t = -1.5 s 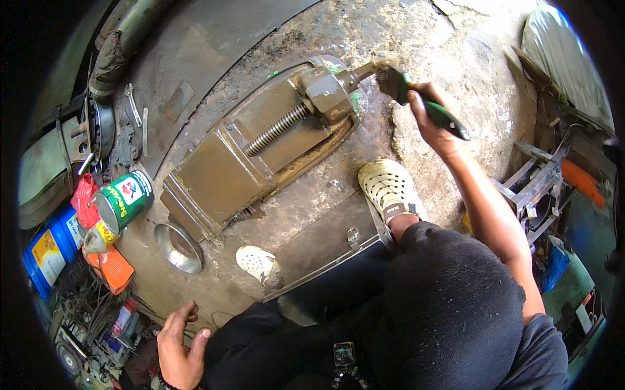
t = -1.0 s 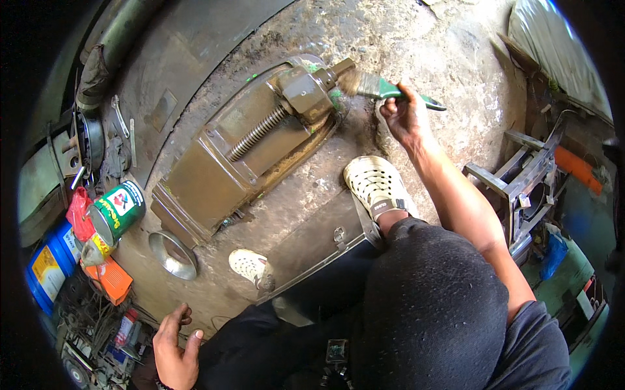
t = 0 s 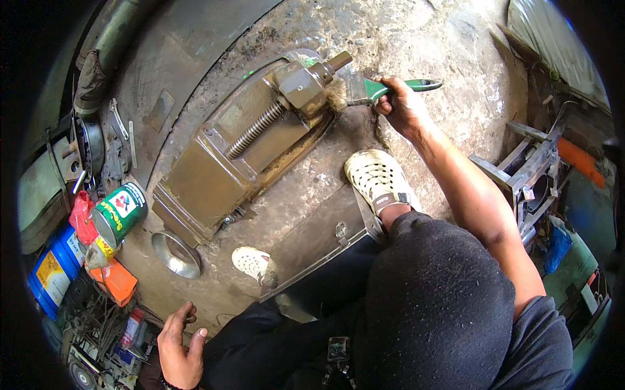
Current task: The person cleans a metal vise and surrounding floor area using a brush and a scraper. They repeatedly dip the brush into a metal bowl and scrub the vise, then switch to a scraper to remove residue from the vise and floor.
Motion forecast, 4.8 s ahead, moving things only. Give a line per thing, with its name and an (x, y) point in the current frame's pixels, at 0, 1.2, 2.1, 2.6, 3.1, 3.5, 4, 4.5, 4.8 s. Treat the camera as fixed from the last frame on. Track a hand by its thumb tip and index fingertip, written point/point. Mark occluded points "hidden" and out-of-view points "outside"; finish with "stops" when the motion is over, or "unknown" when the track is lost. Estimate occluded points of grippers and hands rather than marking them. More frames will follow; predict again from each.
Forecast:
green-handled paintbrush: (379, 90) (329, 55) (179, 169) (169, 257) (164, 245) (152, 220) (164, 235) (176, 252) (166, 237)
left hand: (201, 334)/(189, 306) (207, 344)/(190, 317) (224, 372)/(213, 354) (216, 381)/(217, 369) (219, 380)/(214, 365) (232, 387)/(227, 371) outside/(240, 379) (250, 389)/(249, 374) (238, 375)/(233, 361)
right hand: (382, 76)/(376, 80) (309, 47)/(322, 49) (170, 172)/(177, 157) (171, 264)/(167, 254) (164, 253)/(164, 237) (144, 210)/(148, 214) (154, 234)/(159, 232) (176, 257)/(179, 247) (154, 240)/(166, 228)

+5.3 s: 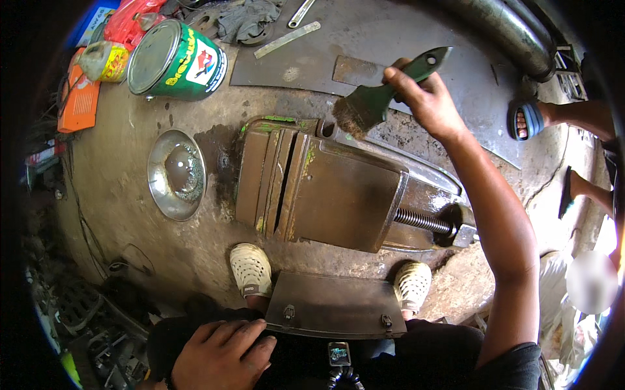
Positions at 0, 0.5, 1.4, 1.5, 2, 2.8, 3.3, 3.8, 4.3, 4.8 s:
green-handled paintbrush: (389, 92) (357, 103) (388, 138) (371, 136) (391, 124) (457, 180) (454, 175) (452, 175) (419, 142) (393, 130)
left hand: (265, 368)/(269, 342) (279, 364)/(288, 336) (268, 385)/(276, 355) (269, 389)/(276, 359) outside/(278, 369) outside/(267, 370) stops
right hand: (384, 72)/(383, 79) (346, 111)/(347, 107) (384, 146)/(389, 138) (369, 143)/(371, 134) (385, 127)/(394, 124) (457, 188)/(455, 178) (455, 181)/(455, 171) (449, 176)/(448, 168) (414, 159)/(418, 146) (388, 136)/(393, 130)

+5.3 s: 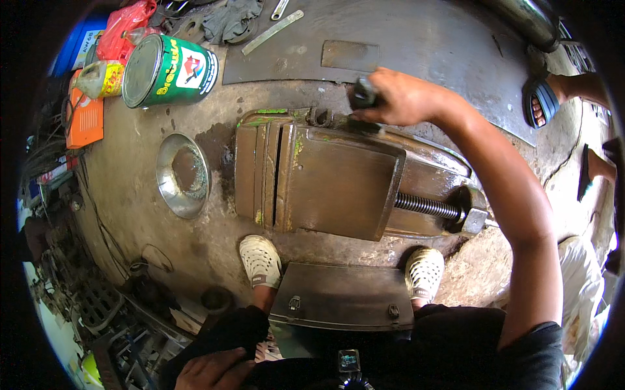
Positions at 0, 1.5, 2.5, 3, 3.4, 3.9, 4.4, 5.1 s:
green-handled paintbrush: (361, 102) (348, 96) (410, 98) (446, 132) (427, 116) (430, 123) (423, 120) (439, 131)
right hand: (358, 108)/(366, 97) (344, 101)/(348, 97) (403, 90)/(409, 93) (440, 130)/(439, 131) (419, 121)/(415, 118) (418, 128)/(421, 131) (415, 124)/(417, 120) (433, 142)/(437, 129)

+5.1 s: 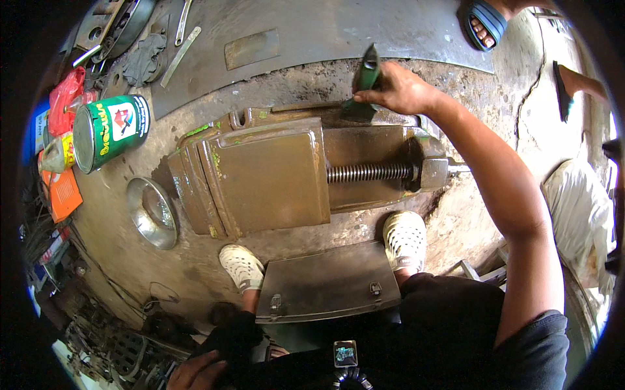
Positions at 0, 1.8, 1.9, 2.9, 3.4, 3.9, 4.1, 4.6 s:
green-handled paintbrush: (364, 88) (463, 125) (462, 122) (460, 126) (466, 145) (464, 159) (462, 175) (450, 183)
left hand: (225, 389)/(222, 361) outside/(240, 369) outside/(241, 368) (271, 374)/(263, 352) stops
right hand: (360, 102)/(363, 87) (455, 129)/(458, 124) (455, 126)/(457, 121) (458, 134)/(460, 129) (462, 143)/(464, 138) (460, 161)/(458, 159) (459, 172)/(458, 172) (447, 180)/(444, 177)

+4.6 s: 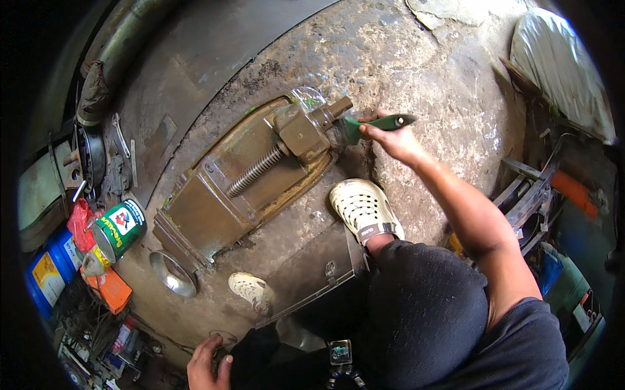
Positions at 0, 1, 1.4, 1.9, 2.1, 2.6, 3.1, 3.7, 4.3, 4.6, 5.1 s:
green-handled paintbrush: (369, 127) (371, 112) (370, 127) (370, 134) (373, 118) (366, 103) (367, 111) (364, 119) (441, 81) (153, 256) (163, 272)
left hand: (229, 362)/(219, 342) (230, 346)/(222, 330) (233, 349)/(225, 330) (233, 349)/(225, 330) (234, 346)/(225, 327) (234, 339)/(227, 321) (234, 331)/(229, 313) (236, 328)/(229, 310) (247, 360)/(229, 335) (235, 388)/(220, 362) outside/(195, 381)
right hand: (359, 127)/(362, 125) (359, 119)/(360, 115) (367, 129)/(367, 124) (366, 130)/(367, 125) (365, 120)/(366, 117) (358, 108)/(357, 105) (365, 107)/(359, 109) (362, 109)/(358, 113) (440, 69)/(444, 66) (155, 262)/(153, 251) (166, 279)/(163, 267)

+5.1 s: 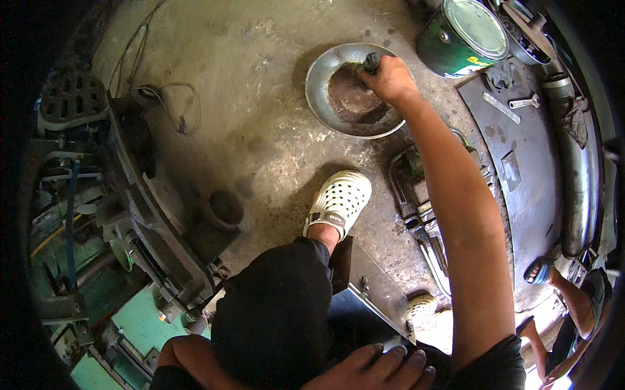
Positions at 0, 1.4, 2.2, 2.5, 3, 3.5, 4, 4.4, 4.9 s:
green-handled paintbrush: (369, 70) (496, 320) (492, 276) (491, 285) (454, 322) (460, 305) (491, 314) (494, 294) (501, 306)
left hand: outside/(424, 370) (423, 360)/(437, 339) (423, 321)/(431, 302) (425, 321)/(431, 303) (421, 317)/(427, 301) (416, 315)/(421, 298) (414, 322)/(421, 304) (404, 321)/(409, 302) (404, 328)/(409, 311)
right hand: (359, 73)/(372, 70) (511, 321)/(505, 316) (499, 275)/(491, 276) (498, 283)/(489, 284) (463, 324)/(458, 321) (465, 306)/(461, 303) (498, 315)/(490, 310) (500, 292)/(493, 291) (505, 303)/(495, 302)

